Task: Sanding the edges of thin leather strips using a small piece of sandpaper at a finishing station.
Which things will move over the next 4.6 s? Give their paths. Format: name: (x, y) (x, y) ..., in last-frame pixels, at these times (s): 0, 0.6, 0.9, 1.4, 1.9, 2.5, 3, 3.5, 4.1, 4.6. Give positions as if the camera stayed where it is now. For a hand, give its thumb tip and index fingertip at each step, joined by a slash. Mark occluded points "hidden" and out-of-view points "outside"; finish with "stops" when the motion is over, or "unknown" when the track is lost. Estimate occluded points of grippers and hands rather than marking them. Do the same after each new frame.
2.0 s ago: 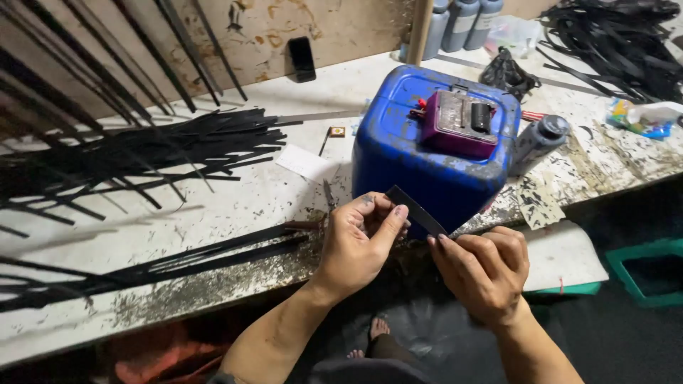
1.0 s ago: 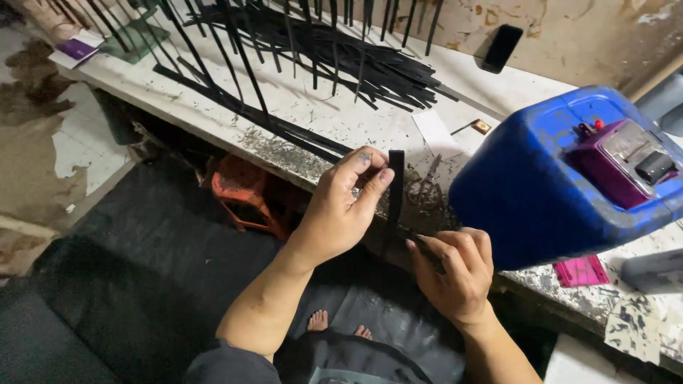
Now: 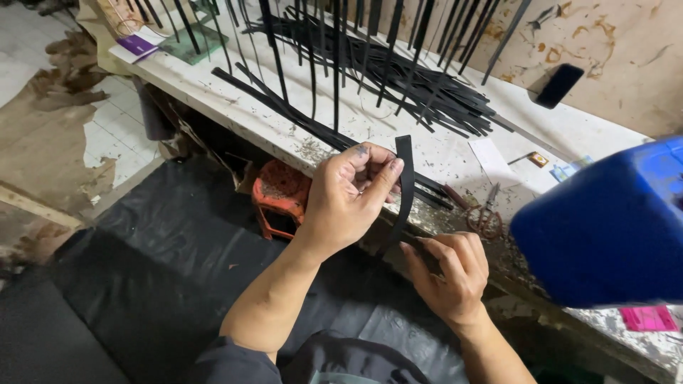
black leather strip: (402, 219) (263, 180) (221, 180) (182, 158) (130, 151) (59, 149) (24, 151) outside (34, 143) (231, 153)
left hand: (400, 167)/(397, 173) (247, 140)/(255, 148) (199, 133)/(208, 138) (157, 94)/(162, 96) (110, 104)/(106, 109) (44, 104)/(47, 110) outside outside (19, 86)/(29, 90) (236, 117)/(237, 120)
right hand: (404, 244)/(426, 246) (279, 209)/(303, 205) (241, 208)/(266, 202) (232, 187)/(250, 177) (214, 164)/(228, 160) (174, 157)/(191, 157) (142, 161)/(158, 159) (106, 167)/(123, 164) (138, 159)/(154, 158) (291, 178)/(299, 180)

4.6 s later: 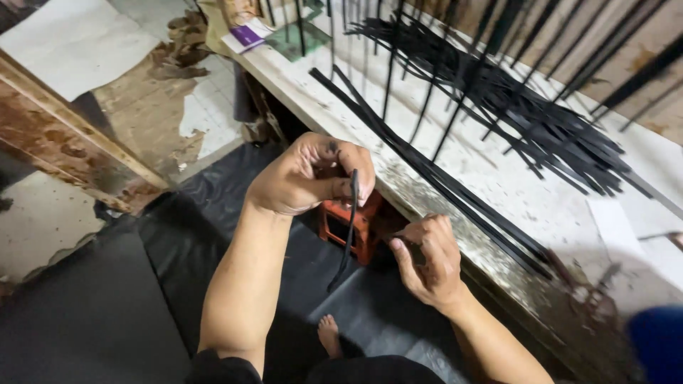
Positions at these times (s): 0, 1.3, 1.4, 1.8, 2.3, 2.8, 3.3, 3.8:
black leather strip: (350, 233) outside outside outside outside outside outside outside
left hand: (365, 192)/(364, 191) outside outside outside outside outside outside outside
right hand: (393, 243)/(401, 247) outside outside outside outside outside outside outside

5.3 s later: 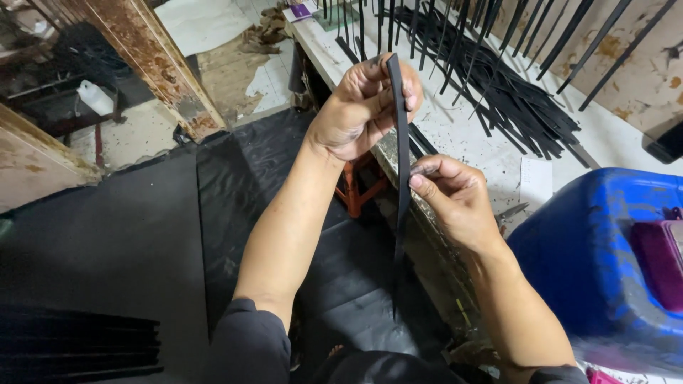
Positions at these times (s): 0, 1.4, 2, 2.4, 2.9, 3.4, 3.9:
black leather strip: (403, 187) (226, 70) (179, 33) outside outside outside outside
left hand: (401, 90)/(406, 94) (219, 36)/(223, 41) outside outside outside outside outside
right hand: (411, 181)/(408, 173) (289, 109)/(289, 108) (229, 47)/(229, 44) (198, 0)/outside outside outside outside

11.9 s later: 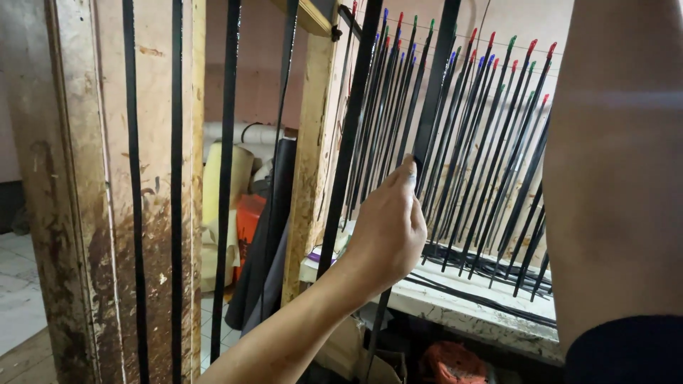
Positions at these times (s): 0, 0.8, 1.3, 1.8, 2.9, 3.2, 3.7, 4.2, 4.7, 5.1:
black leather strip: (419, 160) (418, 155) (419, 184) hidden hidden hidden hidden hidden hidden hidden
black leather strip: hidden hidden hidden hidden hidden hidden (525, 329) (525, 329) (527, 331) (580, 302)
left hand: (411, 203)/(412, 167) (406, 208)/(399, 154) (431, 330)/(429, 269) outside outside (654, 357)/(655, 368) (647, 350)/(649, 354) (620, 330)/(624, 332) (600, 320)/(599, 316) (641, 302)/(636, 297)

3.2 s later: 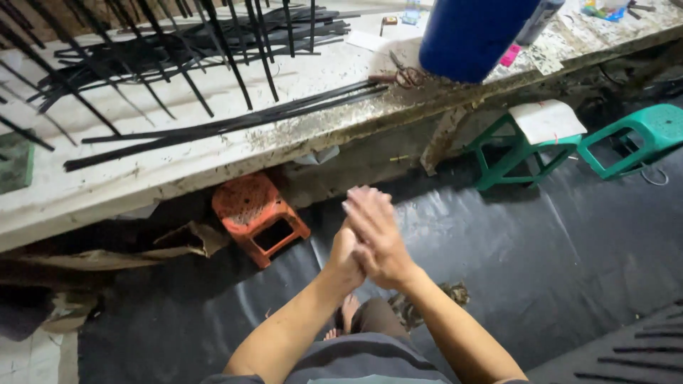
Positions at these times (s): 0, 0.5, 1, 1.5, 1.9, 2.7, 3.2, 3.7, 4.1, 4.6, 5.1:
black leather strip: hidden (292, 105) (292, 105) (294, 108) (331, 41) (355, 11) (350, 11) (348, 14) (346, 17) (352, 2) (354, 4)
left hand: (360, 192)/(371, 185) (392, 101)/(395, 104) (376, 64)/(381, 64) (361, 51)/(361, 44) (398, 1)/outside outside outside outside outside outside outside
right hand: (368, 237)/(355, 199) (407, 110)/(408, 110) (396, 81)/(396, 80) (373, 84)/(371, 81) (400, 0)/(398, 1) outside outside outside outside outside outside

